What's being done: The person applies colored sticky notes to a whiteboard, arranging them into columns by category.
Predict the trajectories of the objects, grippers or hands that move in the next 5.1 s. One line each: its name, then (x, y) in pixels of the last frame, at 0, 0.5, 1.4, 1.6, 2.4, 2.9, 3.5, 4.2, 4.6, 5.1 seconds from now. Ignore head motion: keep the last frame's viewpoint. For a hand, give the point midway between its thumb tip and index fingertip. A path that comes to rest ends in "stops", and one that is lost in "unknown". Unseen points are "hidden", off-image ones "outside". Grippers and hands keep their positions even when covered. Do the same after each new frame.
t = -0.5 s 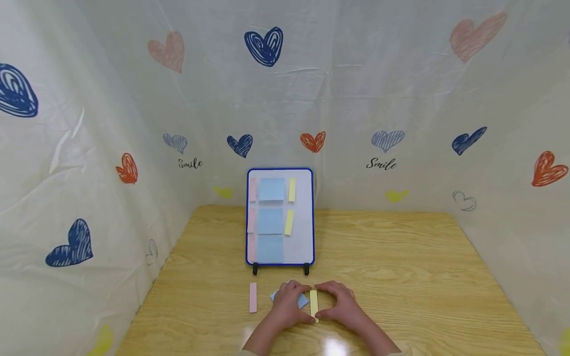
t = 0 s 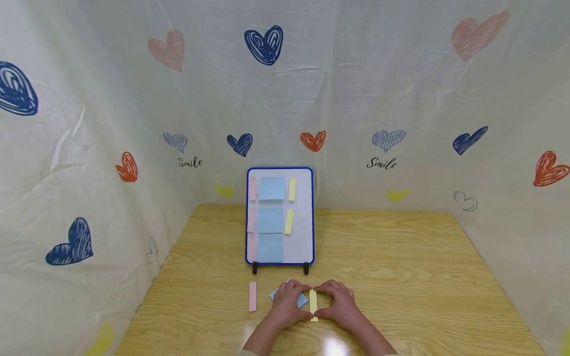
yellow sticky note strip: (313, 302) (314, 299) (314, 295) (314, 294) (320, 286) (323, 284) (328, 284) (314, 272) (308, 274) (301, 273)
left hand: (310, 305) (311, 303) (312, 305) (312, 305) (313, 305) (312, 304) (312, 303) (308, 276) (302, 270) (296, 267)
right hand: (312, 305) (314, 302) (315, 301) (317, 299) (320, 294) (321, 293) (324, 289) (314, 275) (309, 271) (297, 262)

